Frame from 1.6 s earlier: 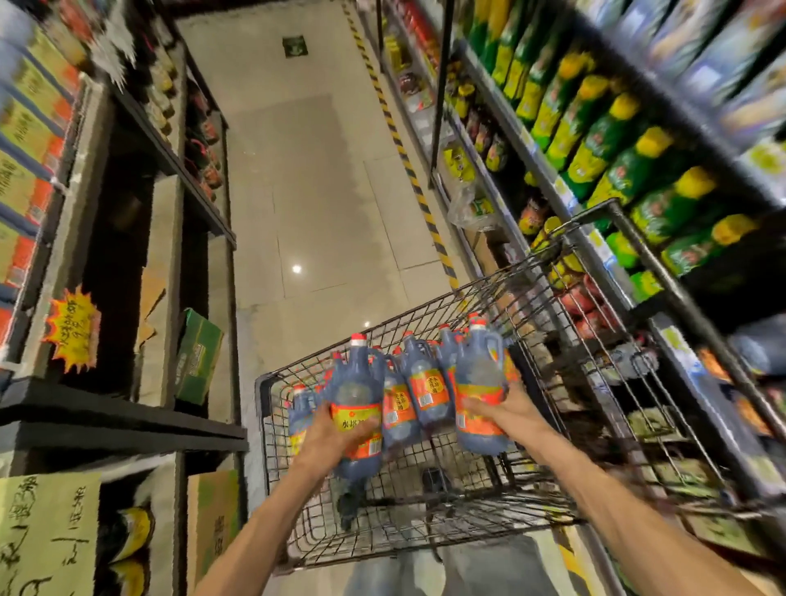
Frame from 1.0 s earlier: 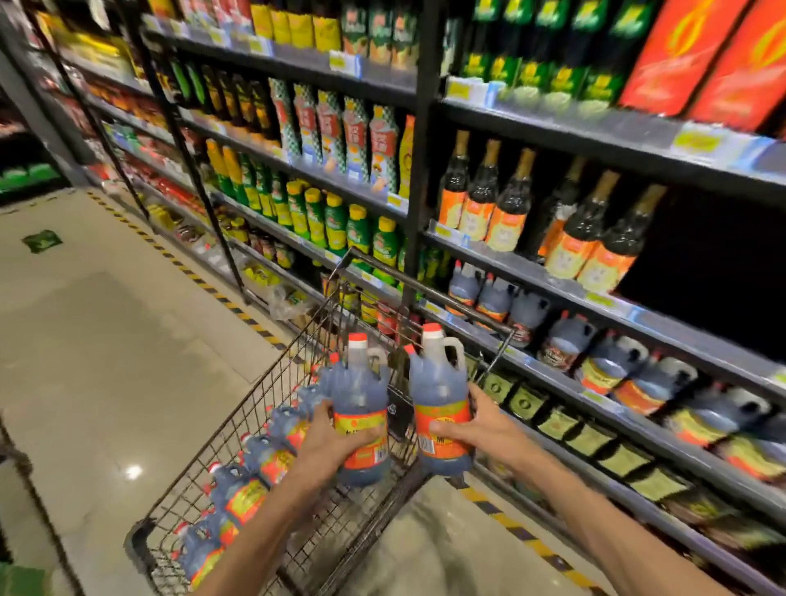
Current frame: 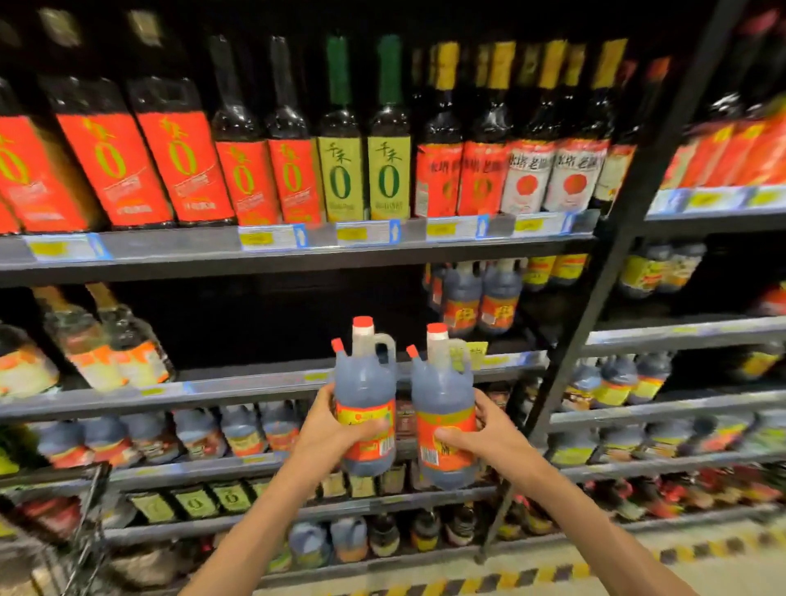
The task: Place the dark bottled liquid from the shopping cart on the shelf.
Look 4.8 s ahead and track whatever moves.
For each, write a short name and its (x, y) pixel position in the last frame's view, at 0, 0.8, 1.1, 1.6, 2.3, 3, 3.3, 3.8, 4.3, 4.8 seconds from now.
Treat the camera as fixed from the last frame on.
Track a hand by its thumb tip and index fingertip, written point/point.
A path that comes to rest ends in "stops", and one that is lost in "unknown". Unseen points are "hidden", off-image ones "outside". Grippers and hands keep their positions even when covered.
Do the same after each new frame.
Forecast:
dark vinegar jug with red cap: (366, 403) (415, 308) (434, 312) (451, 315) (471, 311) (473, 310) (474, 310) (477, 311) (481, 309) (476, 315)
dark vinegar jug with red cap: (443, 409) (492, 322) (504, 314) (521, 302) (520, 303) (522, 304) (523, 304) (523, 305) (525, 306) (519, 314)
left hand: (384, 428)/(355, 389) (431, 315)/(407, 300) (450, 323)/(422, 305) (461, 334)/(433, 308) (487, 337)/(450, 311) (487, 334)/(450, 312) (490, 334)/(452, 315) (493, 335)/(454, 316) (500, 334)/(459, 316) (393, 396)/(364, 354)
right hand: (436, 432)/(447, 391) (484, 340)/(496, 322) (496, 331)/(504, 310) (503, 320)/(519, 293) (506, 325)/(529, 298) (500, 328)/(529, 305) (501, 328)/(530, 304) (502, 333)/(529, 309) (499, 340)/(540, 311) (432, 383)/(464, 338)

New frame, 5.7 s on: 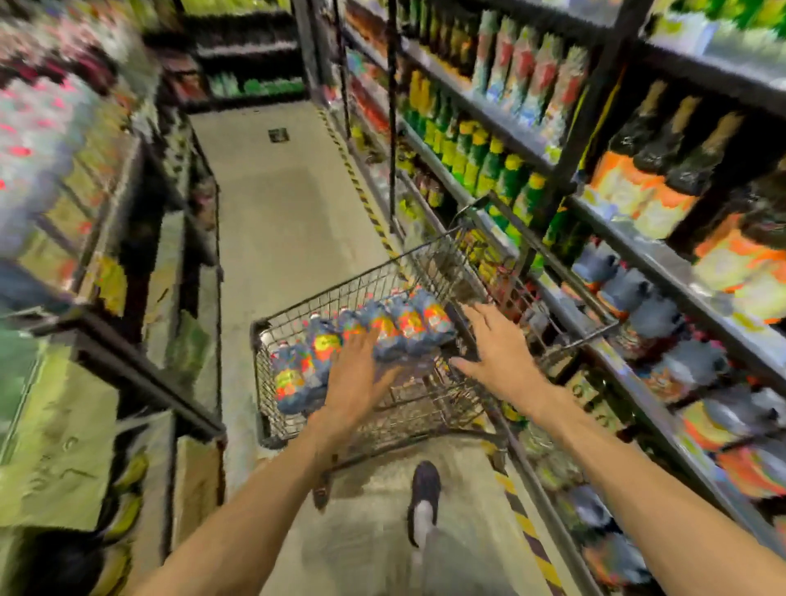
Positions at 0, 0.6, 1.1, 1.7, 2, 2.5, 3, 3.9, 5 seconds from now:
dark vinegar jug with red cap: (323, 345) (323, 345) (323, 340) (304, 353) (295, 354) (292, 338) (354, 281) (684, 406) outside
dark vinegar jug with red cap: (354, 334) (354, 334) (354, 334) (350, 332) (346, 338) (344, 322) (409, 281) outside outside
left hand: (400, 363)/(379, 339) (338, 337)/(308, 330) (342, 334)/(313, 343) (320, 348)/(303, 355) (312, 352)/(291, 352) (308, 337)/(290, 330) (362, 293)/(354, 278) (684, 446)/(680, 383) outside
right hand: (451, 364)/(469, 310) (380, 311)/(381, 273) (372, 319)/(375, 300) (346, 333)/(363, 324) (330, 335)/(361, 334) (328, 327)/(346, 320) (392, 289)/(419, 277) (785, 482)/outside outside

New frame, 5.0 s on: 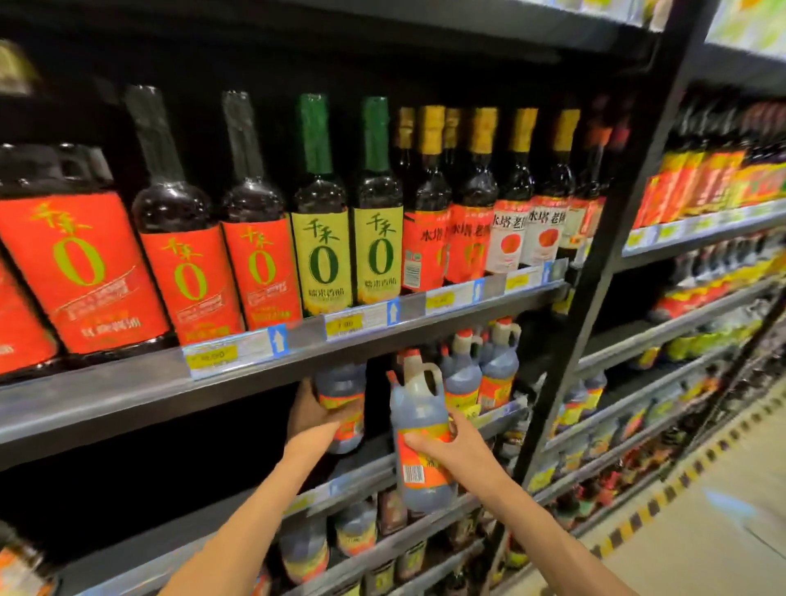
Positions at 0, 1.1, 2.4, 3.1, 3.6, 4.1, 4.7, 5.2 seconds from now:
dark vinegar jug with red cap: (340, 403) (337, 404) (333, 356) (332, 354) (331, 352) (333, 369) stops
dark vinegar jug with red cap: (421, 433) (389, 387) (375, 347) (373, 344) (373, 342) (373, 360) stops
left hand: (365, 402)/(328, 383) (358, 434)/(302, 401) (352, 396)/(314, 367) (350, 394)/(313, 366) (352, 392)/(313, 369) (342, 420)/(312, 407) outside unknown
right hand: (408, 439)/(425, 409) (378, 426)/(408, 385) (365, 379)/(396, 355) (363, 377)/(379, 377) (364, 375)/(396, 352) (359, 426)/(380, 382) outside unknown

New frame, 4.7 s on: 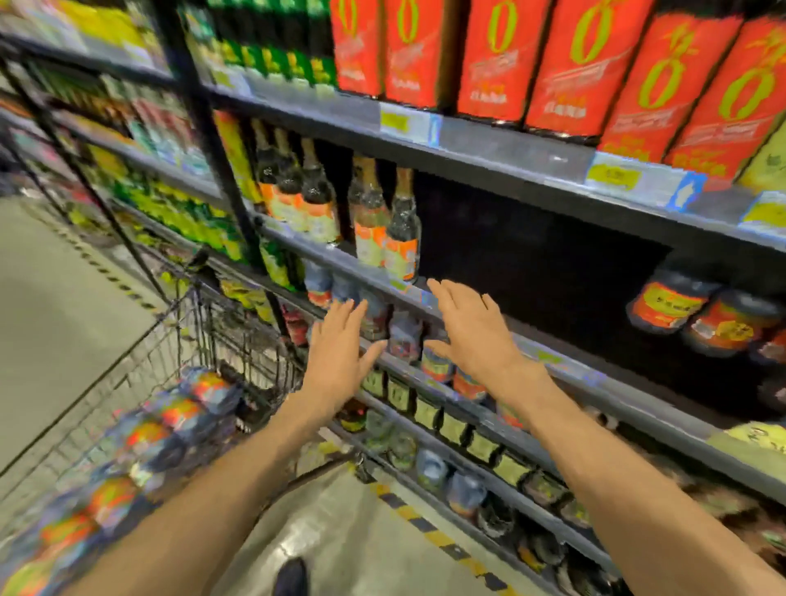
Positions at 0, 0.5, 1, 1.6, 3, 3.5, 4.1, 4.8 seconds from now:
dark vinegar jug with red cap: hidden (132, 432) (132, 432) (139, 434) (61, 463) (112, 353) (337, 345) (609, 337)
dark vinegar jug with red cap: hidden (178, 411) (178, 411) (178, 411) (153, 409) (190, 340) (409, 352) (698, 426)
left hand: (387, 338)/(363, 299) (129, 422)/(108, 415) (128, 466)/(103, 472) (162, 423)/(143, 459) (94, 464)/(59, 481) (142, 376)/(115, 361) (348, 391)/(327, 341) (620, 367)/(595, 339)
right hand: (426, 345)/(435, 280) (196, 366)/(198, 313) (154, 416)/(155, 375) (179, 433)/(179, 399) (140, 431)/(160, 410) (167, 363)/(206, 342) (379, 372)/(420, 348) (669, 413)/(687, 416)

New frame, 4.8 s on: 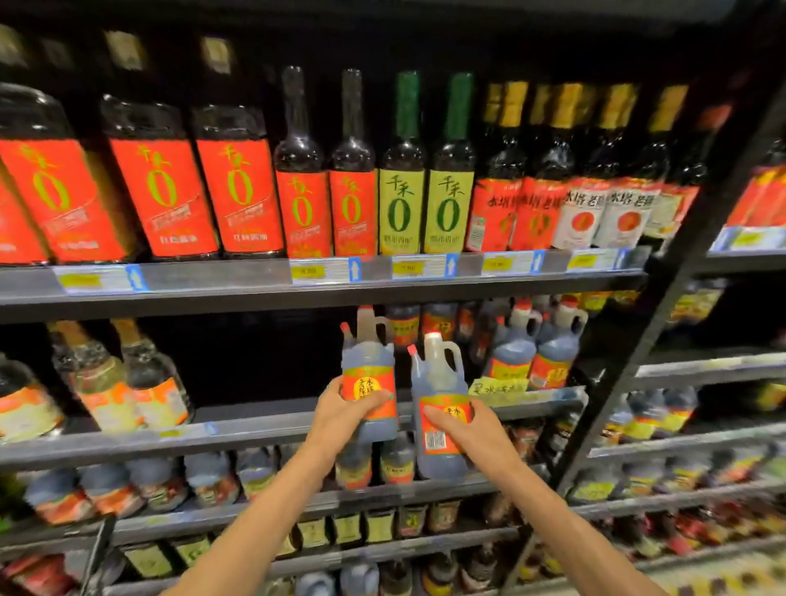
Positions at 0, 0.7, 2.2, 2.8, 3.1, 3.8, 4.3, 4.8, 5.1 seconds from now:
dark vinegar jug with red cap: (370, 379) (395, 344) (411, 334) stops
dark vinegar jug with red cap: (441, 409) (442, 363) (454, 329) (458, 329) (458, 328) (456, 336) stops
left hand: (387, 396)/(365, 383) (410, 370)/(382, 335) (425, 365)/(394, 333) (427, 367)/(398, 334) (426, 367)/(397, 334) (333, 394)/(302, 363) outside outside outside
right hand: (424, 412)/(438, 404) (430, 363)/(448, 356) (443, 353)/(483, 340) (453, 364)/(485, 342) (453, 366)/(481, 345) (394, 388)/(427, 365) outside/(159, 528) outside outside

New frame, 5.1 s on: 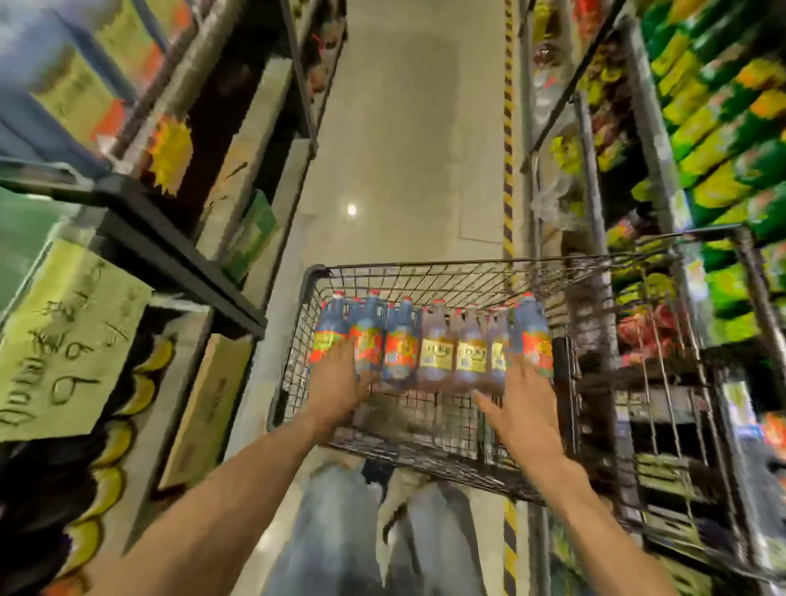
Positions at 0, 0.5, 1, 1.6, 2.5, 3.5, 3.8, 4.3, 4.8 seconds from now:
dark vinegar jug with red cap: (366, 332) (364, 329) (362, 349) (359, 364) (379, 363) (664, 414) outside outside hidden
dark vinegar jug with red cap: (533, 338) (533, 338) (532, 339) (530, 342) (513, 358) (763, 526) outside outside hidden
left hand: (376, 372)/(360, 352) (387, 344)/(346, 332) (381, 363)/(345, 352) (383, 379)/(344, 370) (405, 370)/(376, 369) (670, 481)/(659, 402) outside unknown
right hand: (472, 392)/(509, 352) (479, 390)/(504, 361) (521, 356)/(552, 354) (506, 347)/(548, 360) (496, 357)/(505, 362) (765, 533)/outside outside unknown

